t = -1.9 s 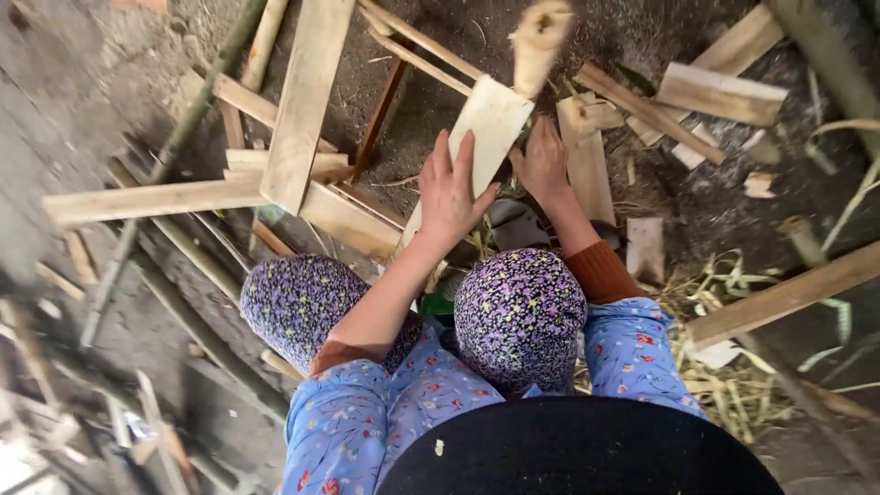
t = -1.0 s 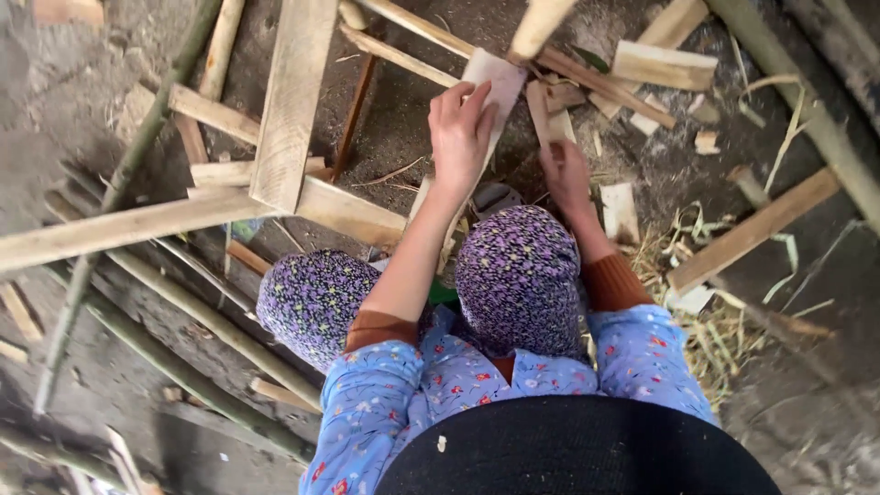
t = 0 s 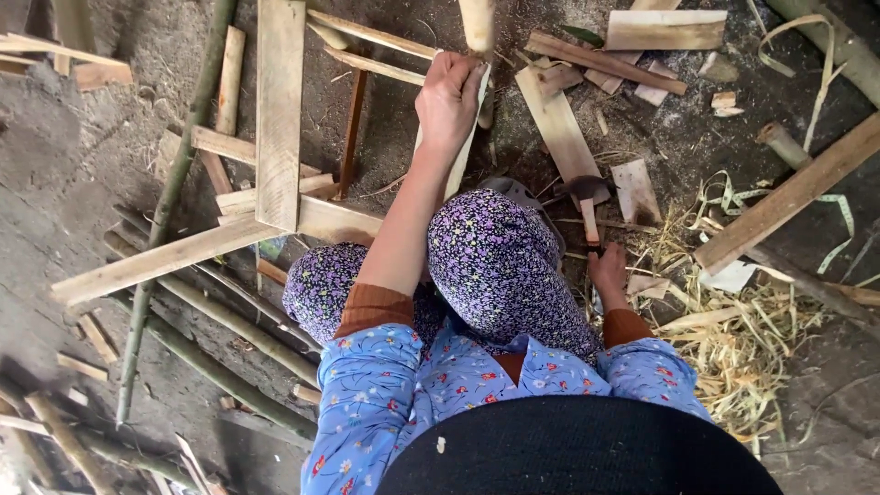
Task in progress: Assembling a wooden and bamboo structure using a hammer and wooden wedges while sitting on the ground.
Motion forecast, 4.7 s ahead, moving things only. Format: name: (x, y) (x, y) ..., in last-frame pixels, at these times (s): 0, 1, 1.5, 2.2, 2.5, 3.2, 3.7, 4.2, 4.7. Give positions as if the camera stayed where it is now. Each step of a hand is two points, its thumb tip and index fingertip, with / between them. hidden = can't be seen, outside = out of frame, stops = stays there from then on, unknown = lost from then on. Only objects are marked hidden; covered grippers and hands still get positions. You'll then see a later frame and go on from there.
short pale wooden plank: (454, 148) (418, 145) stops
claw hammer with wooden handle: (591, 231) (617, 160) (523, 122) (520, 122) (516, 120) (505, 125) (494, 128) (506, 126) (500, 124)
left hand: (482, 67)/(479, 63) (461, 60)/(460, 56) (458, 62)/(458, 55) (460, 61)/(461, 61) (460, 62)/(458, 61) (461, 61)/(464, 59) (452, 59)/(462, 46) stops
right hand: (590, 254)/(610, 245) (601, 190)/(620, 166) (537, 161)/(528, 114) (536, 162)/(520, 118) (533, 161)/(517, 117) (521, 165)/(504, 121) (514, 165)/(495, 123) (520, 166)/(505, 123) (517, 164)/(503, 121)

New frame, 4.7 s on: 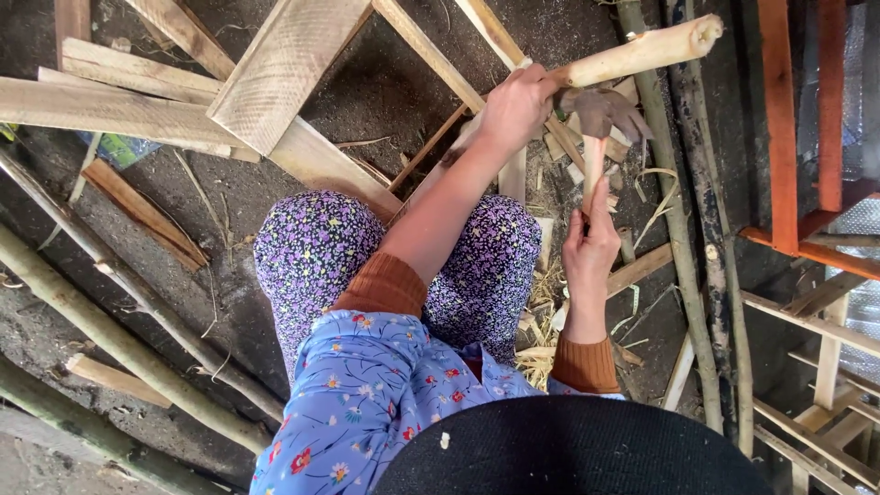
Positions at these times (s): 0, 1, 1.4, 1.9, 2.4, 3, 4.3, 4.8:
left hand: (545, 91)/(556, 86) (542, 93)/(551, 90) (544, 91)/(551, 91) (548, 90)/(560, 80) (535, 100)/(554, 85) (550, 106)/(555, 81) (542, 106)/(540, 85) (543, 105)/(539, 90)

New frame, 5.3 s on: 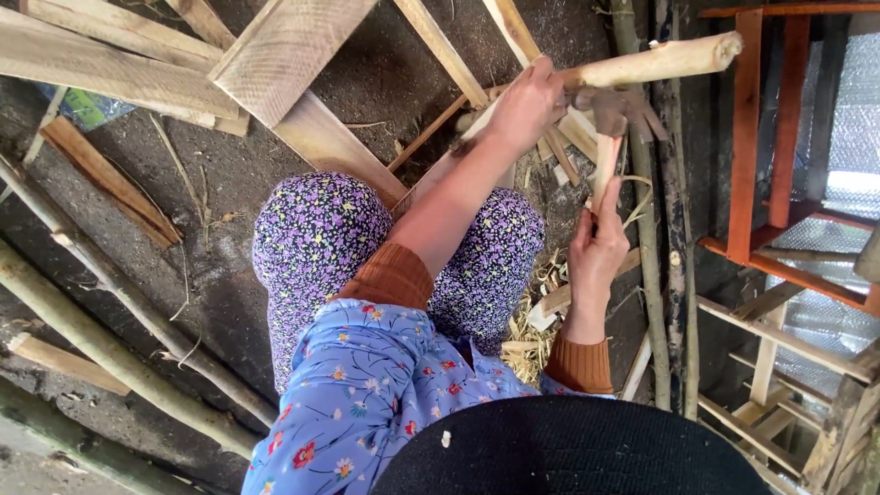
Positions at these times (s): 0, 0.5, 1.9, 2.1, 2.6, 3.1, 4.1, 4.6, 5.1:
claw hammer with wooden handle: (605, 172) (600, 170) (599, 171) (605, 171) (603, 172) (605, 170) (612, 177) (618, 185) (610, 183)
left hand: (556, 103)/(552, 92) (558, 107)/(556, 90) (555, 105)/(563, 79) (557, 103)/(553, 91) (556, 101)/(556, 89) (556, 103)/(552, 92) (558, 106)/(554, 92) (544, 116)/(556, 96) (543, 118)/(560, 89)
right hand: (588, 210)/(618, 176) (586, 208)/(615, 173) (586, 208)/(613, 173) (588, 207)/(615, 175) (590, 210)/(616, 176) (587, 205)/(615, 174) (597, 214)/(626, 183) (597, 221)/(632, 190) (592, 220)/(621, 189)

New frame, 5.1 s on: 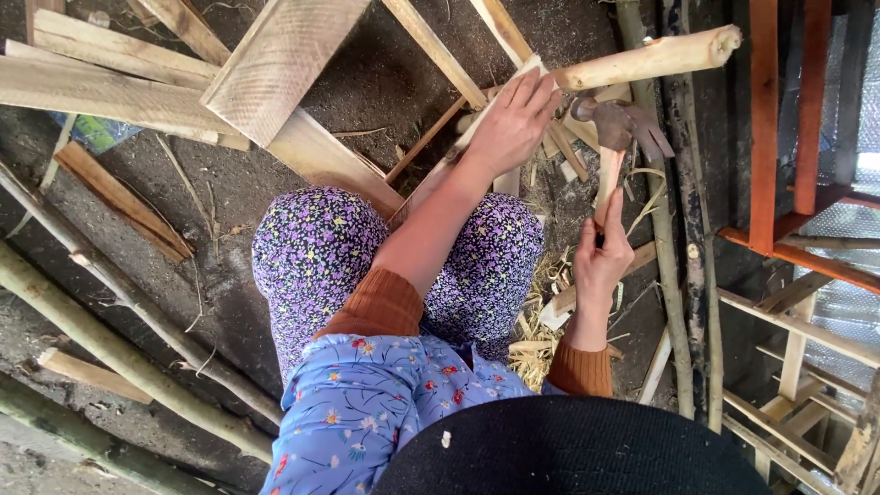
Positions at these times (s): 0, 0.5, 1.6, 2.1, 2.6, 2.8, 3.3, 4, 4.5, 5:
claw hammer with wooden handle: (608, 183) (590, 179) (602, 173) (612, 182) (609, 181) (606, 176) (598, 170) stops
left hand: (539, 118)/(555, 87) (545, 127)/(544, 79) (545, 128)/(546, 77) (554, 105)/(557, 76) (557, 88)/(564, 80) (556, 92)/(564, 82) (554, 94)/(567, 80) (550, 91)/(555, 89) stops
right hand: (591, 220)/(619, 189) (582, 216)/(598, 185) (588, 211)/(611, 180) (591, 218)/(623, 188) (590, 217)/(621, 187) (588, 212)/(616, 180) stops

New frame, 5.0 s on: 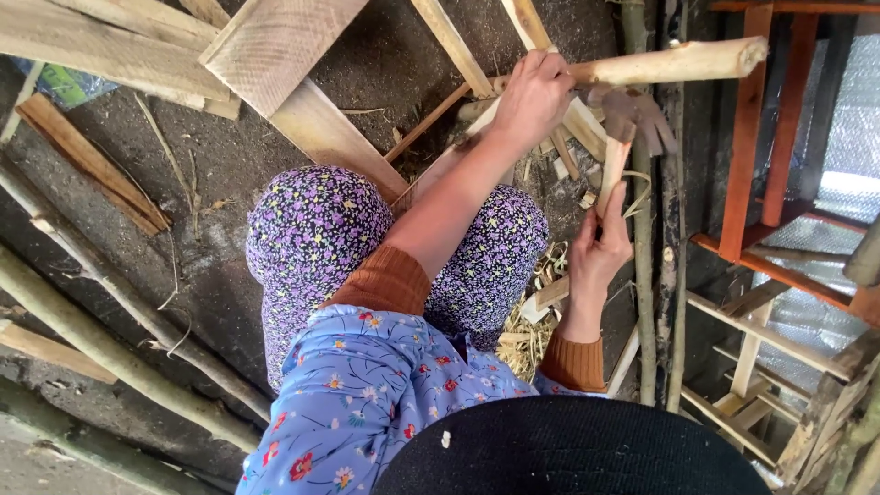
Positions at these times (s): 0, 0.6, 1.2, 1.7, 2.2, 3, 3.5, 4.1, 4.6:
short pale wooden plank: (473, 131) (473, 133) (473, 133) (472, 132) (473, 131) (474, 131) (472, 133) (470, 132) (492, 131)
claw hammer with wooden handle: (612, 173) (610, 175) (616, 177) (609, 174) (616, 179) (611, 178) (604, 169) (614, 182) (558, 248)
left hand: (559, 90)/(570, 81) (554, 90)/(564, 86) (553, 94)/(565, 87) (553, 89)/(563, 83) (552, 92)/(562, 86) (558, 92)/(561, 85) (560, 90)/(561, 85) (553, 94)/(561, 85) (573, 105)/(576, 93)
right hand: (595, 213)/(624, 184) (593, 209)/(619, 180) (595, 209)/(621, 180) (597, 212)/(620, 180) (601, 212)/(626, 185) (597, 213)/(619, 181) (594, 212)/(613, 180) (602, 215)/(627, 188) (545, 257)/(573, 237)

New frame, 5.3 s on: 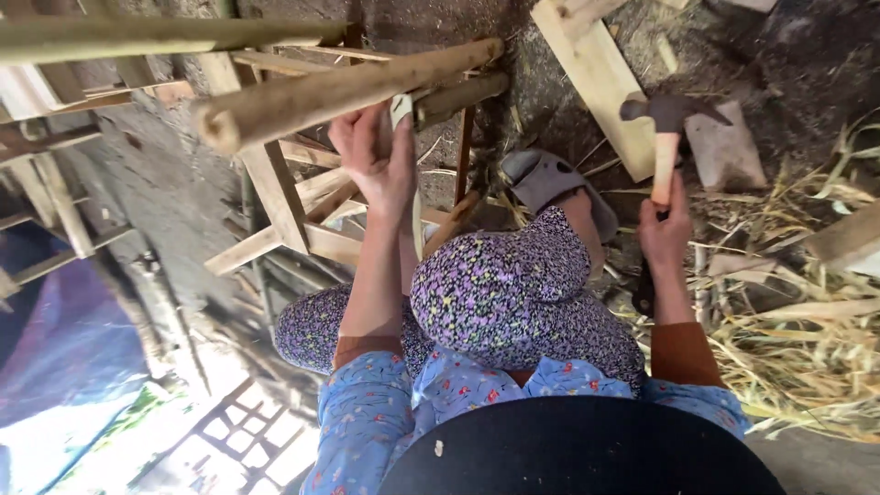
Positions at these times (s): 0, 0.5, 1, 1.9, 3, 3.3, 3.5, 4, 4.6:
short pale wooden plank: (411, 186) (417, 196) (423, 198) (373, 206) (361, 192) (369, 188) (367, 185) (368, 189) (367, 193)
claw hammer with wooden handle: (661, 190) (674, 190) (673, 190) (663, 194) (405, 227) (384, 232) (375, 226) (379, 228) (392, 249)
left hand: (407, 123)/(386, 100) (395, 122)/(384, 115) (389, 140)/(374, 121) (405, 177)/(340, 137) (402, 175)/(323, 147) (406, 171)/(332, 136) (408, 172)/(334, 132) (405, 172)/(333, 133) (406, 177)/(327, 143)
right hand: (647, 201)/(680, 169) (657, 199)/(690, 172) (655, 200)/(689, 177) (644, 203)/(666, 188) (443, 245)/(377, 220) (429, 256)/(358, 235) (420, 248)/(347, 226) (424, 252)/(353, 228) (429, 271)/(370, 252)

